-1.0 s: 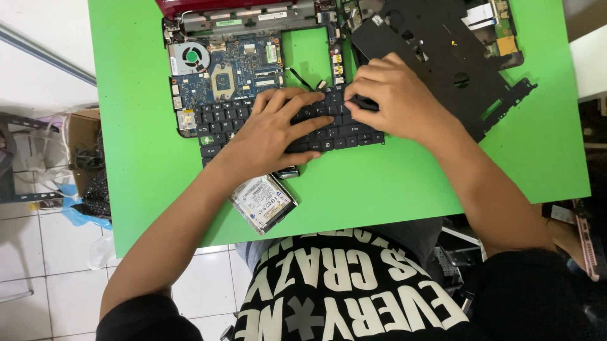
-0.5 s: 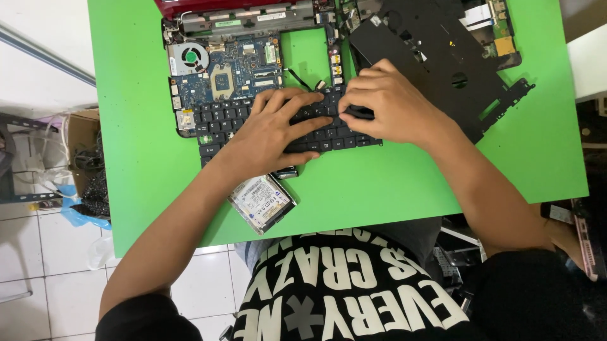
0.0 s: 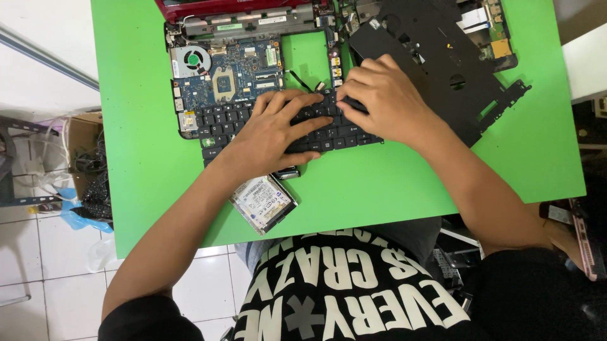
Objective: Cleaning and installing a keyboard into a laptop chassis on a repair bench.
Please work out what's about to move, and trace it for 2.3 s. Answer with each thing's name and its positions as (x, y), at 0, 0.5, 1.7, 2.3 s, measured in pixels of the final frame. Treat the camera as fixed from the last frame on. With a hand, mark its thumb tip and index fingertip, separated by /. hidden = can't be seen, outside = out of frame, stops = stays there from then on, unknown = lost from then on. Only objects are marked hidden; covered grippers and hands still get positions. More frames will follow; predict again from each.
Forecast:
small black cleaning brush: (356, 104) (366, 113) (365, 103) (359, 116)
right hand: (339, 103)/(343, 96) (351, 116)/(353, 112) (349, 102)/(352, 97) (340, 119)/(342, 114)

